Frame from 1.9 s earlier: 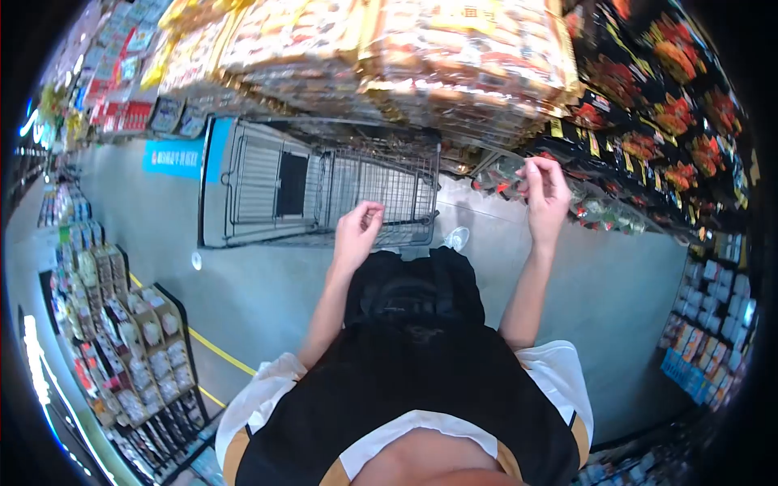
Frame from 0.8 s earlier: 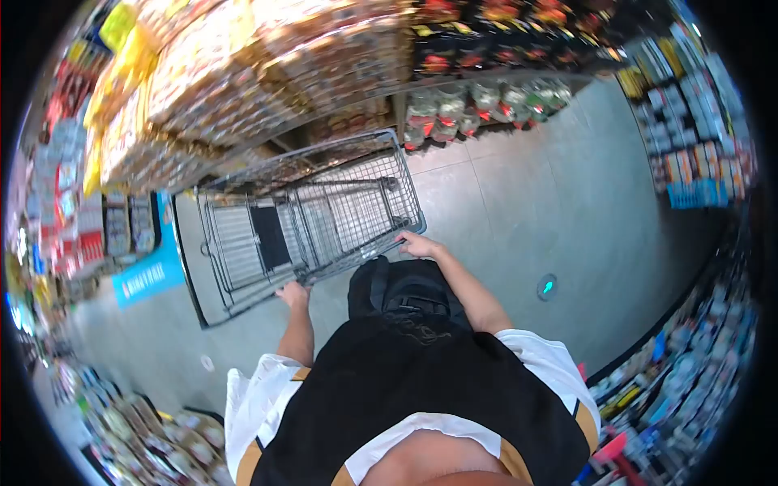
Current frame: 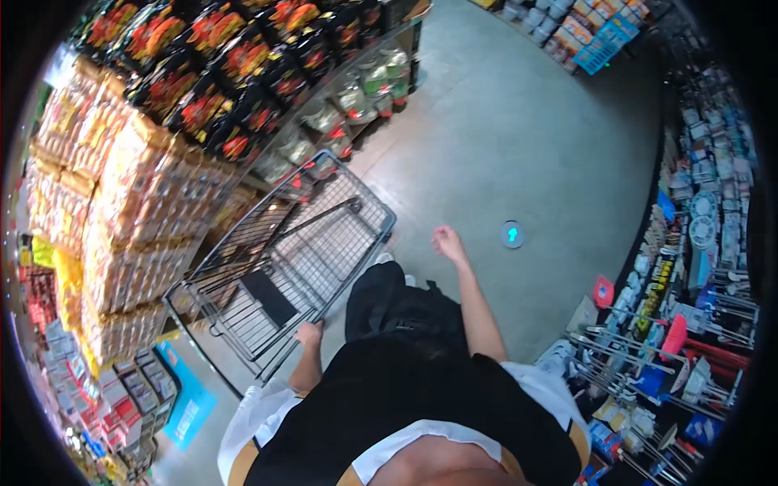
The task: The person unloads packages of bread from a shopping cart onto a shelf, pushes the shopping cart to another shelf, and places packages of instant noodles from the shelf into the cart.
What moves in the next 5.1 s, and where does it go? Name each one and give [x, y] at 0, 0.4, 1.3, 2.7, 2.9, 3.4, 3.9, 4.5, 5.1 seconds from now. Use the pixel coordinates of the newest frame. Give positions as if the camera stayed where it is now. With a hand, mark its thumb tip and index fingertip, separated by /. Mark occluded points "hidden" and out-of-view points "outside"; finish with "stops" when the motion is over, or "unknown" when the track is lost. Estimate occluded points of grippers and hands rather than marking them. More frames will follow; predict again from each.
wire shopping cart: [287, 270] [303, 236] [322, 186] [334, 139] [331, 135] [335, 132] [327, 131] [323, 137] [316, 145]
black instant noodle multipack: hidden hidden hidden outside outside outside outside outside [339, 136]
left hand: [323, 320]/[310, 327] [333, 292]/[323, 296] [362, 240]/[351, 248] [288, 214]/[272, 225] [285, 238]/[276, 249] [278, 232]/[277, 241] stops
right hand: [435, 232]/[433, 233] [452, 237]/[451, 240] [419, 166]/[410, 158] [429, 138]/[423, 118] [425, 140]/[424, 120] outside outside outside [333, 109]/[325, 102]

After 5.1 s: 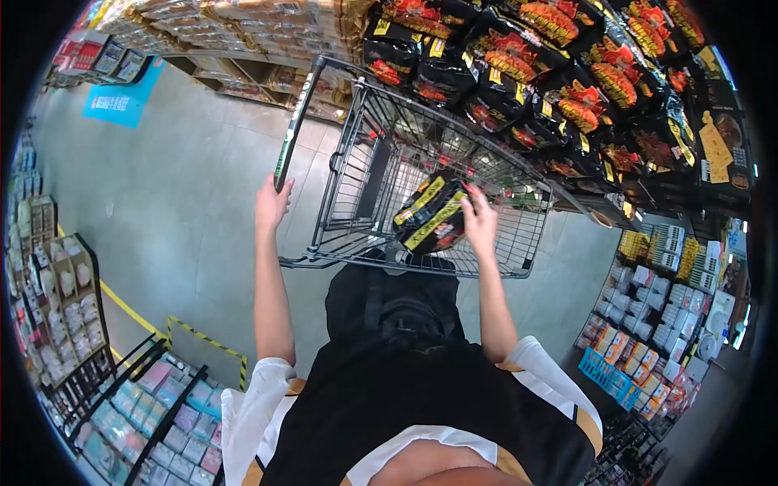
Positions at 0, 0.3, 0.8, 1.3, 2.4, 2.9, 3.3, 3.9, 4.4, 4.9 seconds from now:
wire shopping cart: [416, 188] [409, 177] [396, 179] [397, 172] [417, 178] [430, 193] [426, 195] stops
black instant noodle multipack: [433, 214] [421, 209] [404, 191] [422, 190] [405, 169] stops
right hand: [464, 200]/[473, 185] [427, 195]/[427, 189] [414, 167]/[411, 160] [420, 195]/[428, 194] [415, 200]/[418, 195] [444, 273]/[455, 264] [442, 266]/[455, 259] [441, 266]/[456, 254] [681, 148]/[659, 142] [680, 169]/[672, 171]

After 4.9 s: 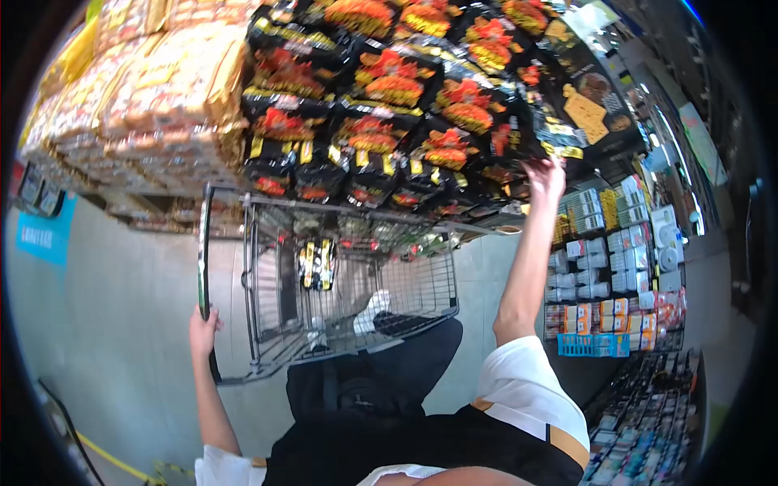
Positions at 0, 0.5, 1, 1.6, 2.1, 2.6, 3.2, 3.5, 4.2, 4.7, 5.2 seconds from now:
wire shopping cart: [334, 279] [314, 278] [296, 284] [292, 292] [295, 290] [291, 289] [307, 286] [316, 286] [324, 293] stops
black instant noodle multipack: [543, 136] [490, 229] [317, 305] [307, 305] [296, 301] [305, 308] stops
right hand: [552, 155]/[546, 161] [525, 254]/[517, 248] [337, 297]/[335, 305] [316, 309]/[315, 313] [309, 300]/[312, 306] [322, 317]/[327, 318] [353, 318]/[352, 320] [378, 329]/[379, 329] [379, 323]/[381, 327] [380, 321]/[382, 324] [382, 317]/[385, 321]

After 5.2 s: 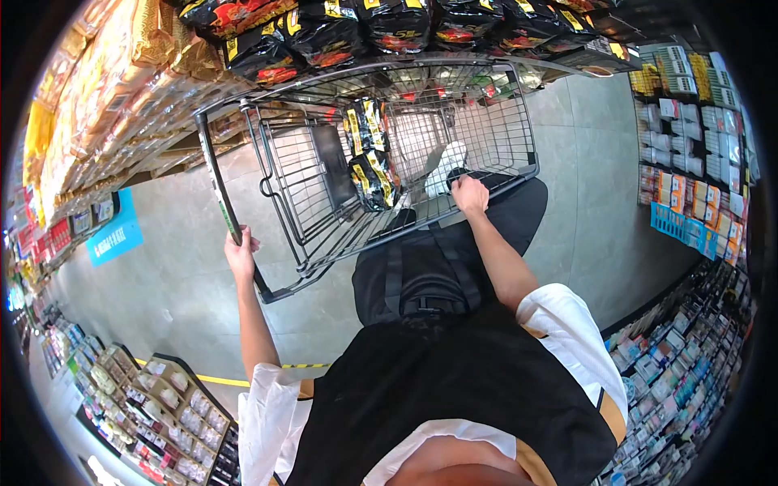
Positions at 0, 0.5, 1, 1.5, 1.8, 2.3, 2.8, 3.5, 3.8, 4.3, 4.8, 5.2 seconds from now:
wire shopping cart: [379, 160] [381, 159] [380, 159] [368, 158] [364, 156] [362, 154] [364, 155] [367, 157] [376, 155] [365, 160] stops
right hand: [457, 182]/[462, 186] [457, 180]/[463, 183] [443, 175]/[448, 176] [380, 138]/[392, 129] [371, 123]/[385, 120] [375, 119]/[377, 120] [368, 117]/[371, 119] [430, 202]/[433, 201] [453, 192]/[459, 190] [497, 67]/[499, 71] unknown

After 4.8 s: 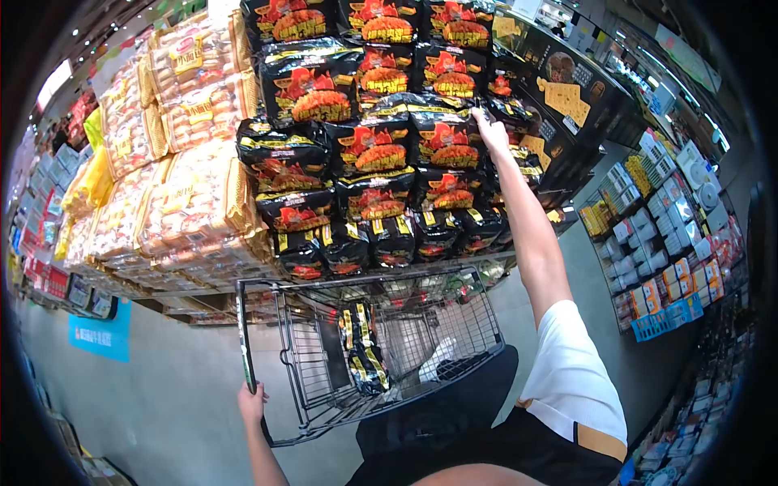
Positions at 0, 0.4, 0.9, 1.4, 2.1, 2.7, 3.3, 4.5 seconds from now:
black instant noodle multipack: [444, 137] [450, 133] [488, 252] [438, 337] [400, 354] [413, 347] [402, 350] [389, 326]
right hand: [474, 111]/[495, 119] [490, 112]/[492, 120] [523, 215]/[522, 216] [453, 325]/[453, 318] [406, 339]/[409, 334] [413, 349]/[431, 344] [410, 348]/[417, 350] [401, 323]/[406, 324]

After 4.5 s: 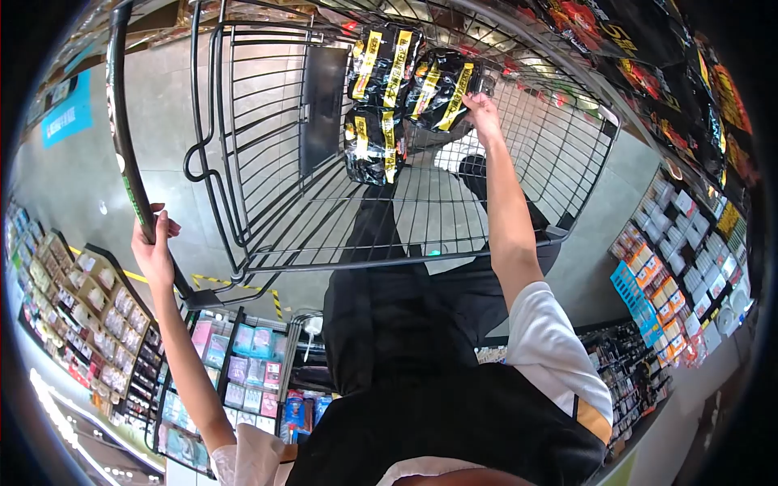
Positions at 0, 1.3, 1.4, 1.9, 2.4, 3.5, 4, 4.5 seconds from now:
wire shopping cart: [374, 136] [438, 176] [440, 173] [477, 210] [438, 183] [399, 127] [389, 115] [390, 125]
left hand: [163, 212]/[163, 206] [167, 235]/[133, 249] [253, 239]/[199, 239] [394, 304]/[383, 283] [283, 281]/[286, 256] [302, 242]/[325, 241] [302, 243]/[324, 240] [295, 242]/[313, 236]
right hand: [464, 96]/[471, 103] [487, 266]/[495, 249] [498, 268]/[503, 251] [515, 277]/[518, 270] [512, 272]/[513, 268] unknown

